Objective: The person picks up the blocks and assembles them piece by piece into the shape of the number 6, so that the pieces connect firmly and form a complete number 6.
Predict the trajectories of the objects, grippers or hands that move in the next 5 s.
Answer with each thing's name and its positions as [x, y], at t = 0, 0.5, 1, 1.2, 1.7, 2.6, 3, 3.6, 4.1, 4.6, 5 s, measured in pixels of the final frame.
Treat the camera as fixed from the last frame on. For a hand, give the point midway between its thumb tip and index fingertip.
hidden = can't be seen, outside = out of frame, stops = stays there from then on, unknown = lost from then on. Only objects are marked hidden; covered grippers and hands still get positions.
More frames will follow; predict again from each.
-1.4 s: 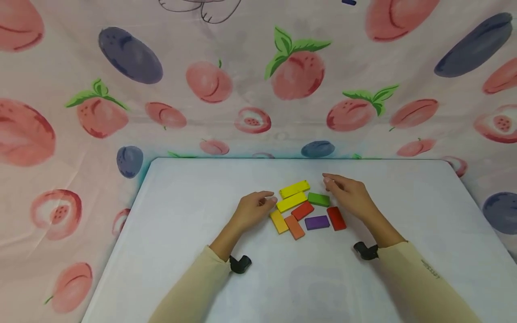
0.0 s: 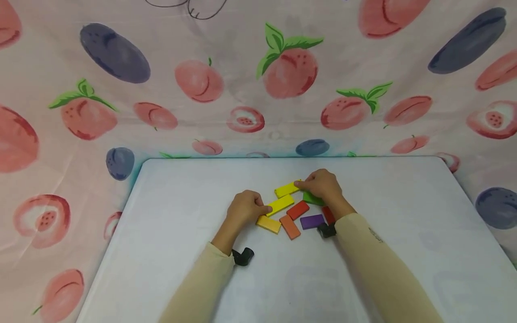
long yellow block: [288, 188] [289, 189] [282, 187] [280, 186] [276, 185] [268, 184] [264, 183] [262, 181] stops
long yellow block: [279, 205] [248, 209] stops
left hand: [267, 211] [241, 218] [246, 210] [248, 206] stops
right hand: [302, 186] [303, 186] [296, 182] [294, 182] [293, 182] [282, 180] [278, 180] [276, 178] stops

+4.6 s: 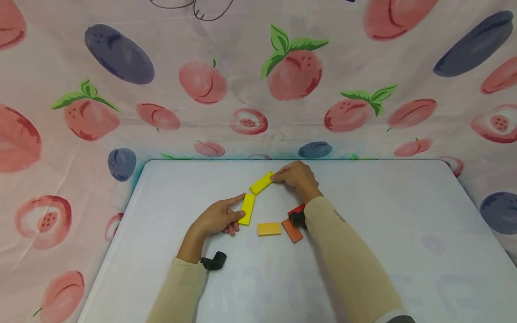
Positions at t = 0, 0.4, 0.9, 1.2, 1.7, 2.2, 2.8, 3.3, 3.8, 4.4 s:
right hand: [276, 179] [276, 179] [276, 178] [277, 176] [278, 177] [277, 178] [277, 176] [289, 183] [283, 212] [282, 221]

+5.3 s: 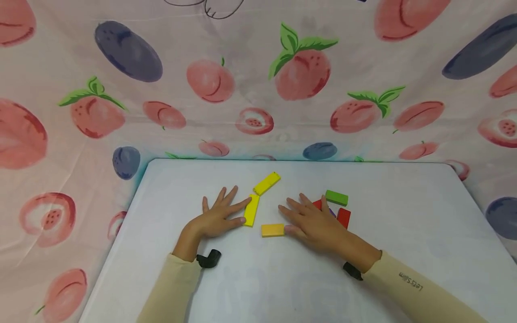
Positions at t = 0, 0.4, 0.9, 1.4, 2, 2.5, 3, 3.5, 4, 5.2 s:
right hand: [283, 219] [279, 230] [278, 229] [277, 227] [271, 227] [271, 227] [271, 226] [270, 225] [271, 225] [278, 215]

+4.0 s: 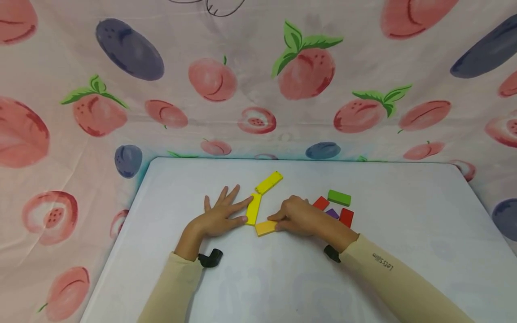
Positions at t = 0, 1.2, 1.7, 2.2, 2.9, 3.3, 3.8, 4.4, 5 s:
orange block: hidden hidden [311, 224] [310, 224] [307, 228] [302, 231] [298, 231] [295, 230] [293, 227]
right hand: [273, 225] [280, 215] [300, 211] [311, 222] [306, 226] [301, 229] [298, 228] [295, 224] [292, 223]

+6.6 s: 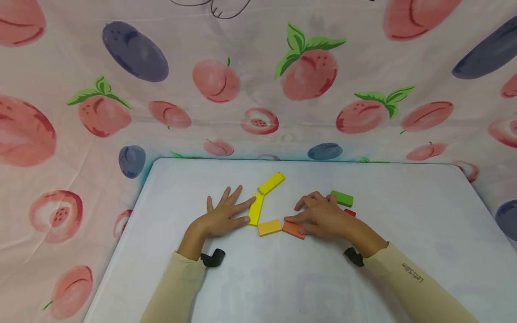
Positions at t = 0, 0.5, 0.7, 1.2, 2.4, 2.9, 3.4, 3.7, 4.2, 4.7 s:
green block: [343, 198] [343, 198] [343, 198] [343, 198] [341, 198] [341, 197] [341, 198] [341, 199] [334, 213] [330, 233]
right hand: [293, 225] [294, 224] [293, 224] [303, 213] [338, 198] [337, 198] [337, 197] [338, 199] [330, 215] [324, 236]

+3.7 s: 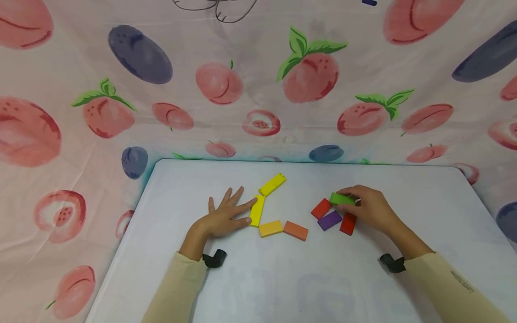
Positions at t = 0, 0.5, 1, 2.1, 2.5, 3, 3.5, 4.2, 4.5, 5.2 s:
green block: [343, 200] [336, 214] [331, 234] [323, 249] [323, 253] [319, 252] [316, 253] [313, 255] stops
right hand: [339, 201] [331, 217] [325, 237] [317, 244] [317, 249] stops

